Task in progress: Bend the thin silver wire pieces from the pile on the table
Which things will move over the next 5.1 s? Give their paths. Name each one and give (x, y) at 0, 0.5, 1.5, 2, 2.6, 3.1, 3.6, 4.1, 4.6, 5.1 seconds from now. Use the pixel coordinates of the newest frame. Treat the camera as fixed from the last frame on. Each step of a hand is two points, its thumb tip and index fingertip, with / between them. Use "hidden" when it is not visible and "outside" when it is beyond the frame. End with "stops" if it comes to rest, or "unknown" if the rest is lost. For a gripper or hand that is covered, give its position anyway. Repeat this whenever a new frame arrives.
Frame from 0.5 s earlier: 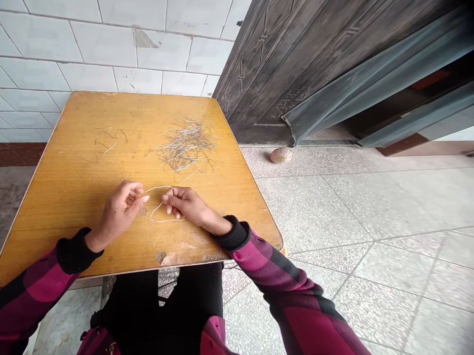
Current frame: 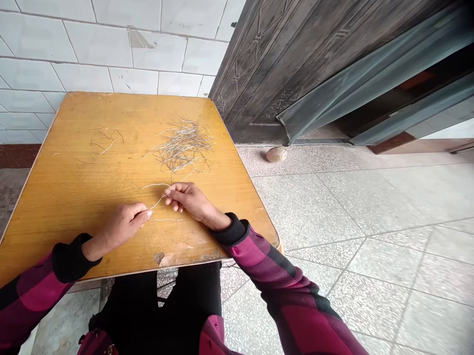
left hand: (150, 212)/(139, 224) (151, 217)/(142, 229) (144, 203)/(145, 208) (138, 196)/(140, 190) (154, 221)/(158, 198) (155, 221)/(155, 191) (152, 214)/(151, 216) (151, 215)/(154, 206) (153, 221)/(155, 213) (149, 219)/(151, 216)
right hand: (165, 189)/(167, 196) (164, 194)/(163, 195) (162, 203)/(160, 203) (172, 189)/(170, 189) (168, 201)/(168, 200) (162, 195)/(165, 201) (169, 191)/(172, 192) (170, 188)/(171, 188) (166, 192)/(168, 191) (168, 190)/(169, 194)

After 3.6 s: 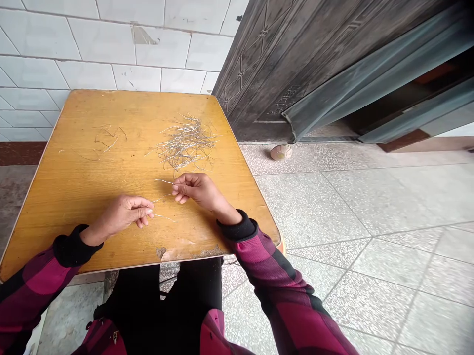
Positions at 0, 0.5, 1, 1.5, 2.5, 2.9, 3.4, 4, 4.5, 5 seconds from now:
long thin silver wire: (167, 195) (167, 195) (165, 200) (163, 202) (161, 205) (159, 209) (159, 209) (159, 209) (159, 209) (147, 190)
short thin silver wire: (112, 145) (112, 145) (112, 145) (112, 145) (112, 145) (112, 145) (112, 145) (89, 150) (120, 160) (122, 176)
left hand: (154, 210)/(154, 212) (153, 211)/(156, 202) (156, 217)/(158, 209) (152, 215)/(154, 212) (160, 218)/(160, 194) (118, 177)/(119, 170) (97, 160)/(97, 162) (87, 157)/(83, 159) (117, 183)/(112, 184) (114, 181)/(110, 184)
right hand: (171, 187)/(174, 189) (172, 185)/(173, 185) (169, 189)/(170, 188) (170, 187)/(171, 191) (176, 223)/(179, 219) (179, 230)/(180, 224) (181, 229)/(179, 230) (180, 225)/(182, 230) (174, 210)/(173, 213) (166, 208)/(150, 203)

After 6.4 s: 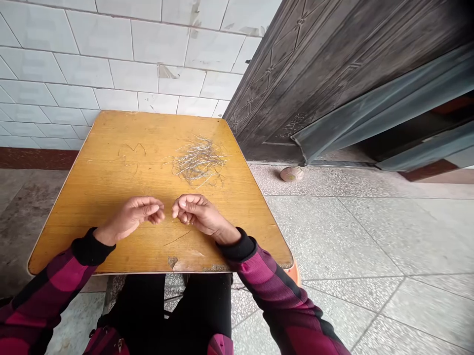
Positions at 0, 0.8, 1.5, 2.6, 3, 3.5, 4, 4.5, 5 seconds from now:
long thin silver wire: (178, 235) (170, 218) (169, 226) (169, 211) (166, 220) (170, 218) (167, 208) (166, 204) (162, 197)
left hand: (159, 206)/(161, 208) (158, 217)/(152, 224) (169, 225)/(163, 234) (160, 213)/(155, 222) (170, 215)/(162, 226) (165, 215)/(158, 224) (161, 207)/(150, 218) (151, 197)/(145, 204) (139, 188)/(134, 191)
right hand: (180, 202)/(176, 210) (182, 217)/(179, 222) (169, 228)/(167, 233) (178, 208)/(176, 209) (166, 221)/(167, 215) (175, 219)/(171, 221) (174, 211)/(170, 212) (172, 207)/(169, 209) (174, 206)/(165, 198)

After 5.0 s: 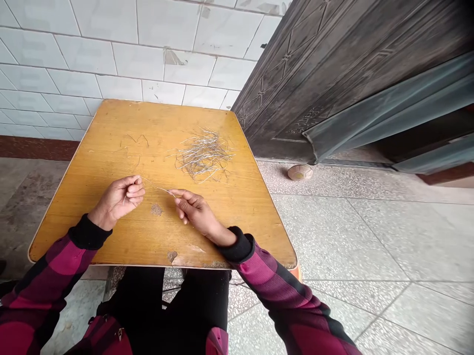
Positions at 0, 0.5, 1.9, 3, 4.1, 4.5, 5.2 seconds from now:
long thin silver wire: (164, 190) (155, 207) (161, 215) (166, 211) (171, 206) (172, 207) (174, 197)
left hand: (140, 180)/(134, 183) (144, 182)/(137, 183) (170, 205)/(159, 211) (158, 205)/(150, 214) (164, 212)/(159, 219) (164, 213)/(159, 222) (170, 219)/(172, 204)
right hand: (175, 199)/(167, 192) (167, 222)/(156, 214) (158, 242)/(152, 240) (177, 209)/(177, 214) (171, 201)/(176, 192) (173, 196)/(174, 193) (180, 190)/(179, 191)

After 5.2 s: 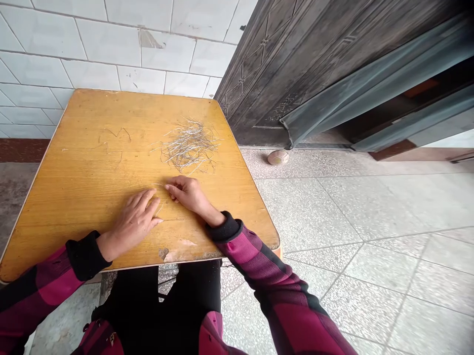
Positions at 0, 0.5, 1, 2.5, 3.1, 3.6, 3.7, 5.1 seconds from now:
long thin silver wire: (161, 193) (164, 204) (165, 199) (155, 197) stops
left hand: (159, 216)/(160, 201) (163, 218)/(166, 194) (158, 212)/(147, 225) (154, 213)/(145, 224) (146, 207)/(145, 211) (156, 214)/(146, 218) (156, 214)/(146, 217) (153, 211)/(150, 187)
right hand: (167, 185)/(166, 186) (179, 213)/(179, 211) (177, 206)/(175, 210) (177, 208)/(176, 210) (179, 203)/(183, 208) (164, 207)/(178, 207) (163, 209)/(178, 207) (173, 194)/(167, 177)

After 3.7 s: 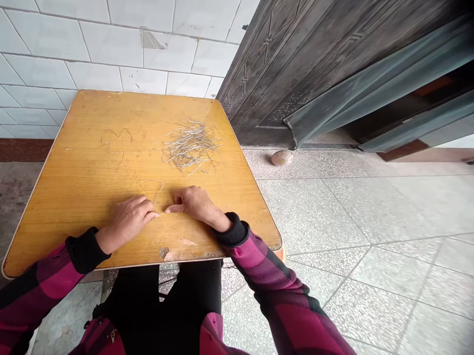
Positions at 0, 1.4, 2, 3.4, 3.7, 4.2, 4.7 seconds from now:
long thin silver wire: (158, 197) (156, 198) (156, 198) hidden (157, 186) (164, 196) (157, 198)
short curved thin wire: (122, 157) (122, 157) (122, 157) (118, 164) (146, 192) (165, 199) (155, 197)
left hand: (156, 213)/(147, 216) (154, 211)/(151, 187) (117, 172)/(119, 171) (115, 166)/(117, 169) (140, 191)/(141, 197) (163, 206)/(166, 209) (153, 198)/(150, 207)
right hand: (164, 208)/(178, 206) (173, 194)/(168, 177) (147, 270)/(140, 241) (162, 190)/(156, 185) (166, 177)/(159, 178) (162, 186)/(160, 191) (156, 204)/(157, 202)

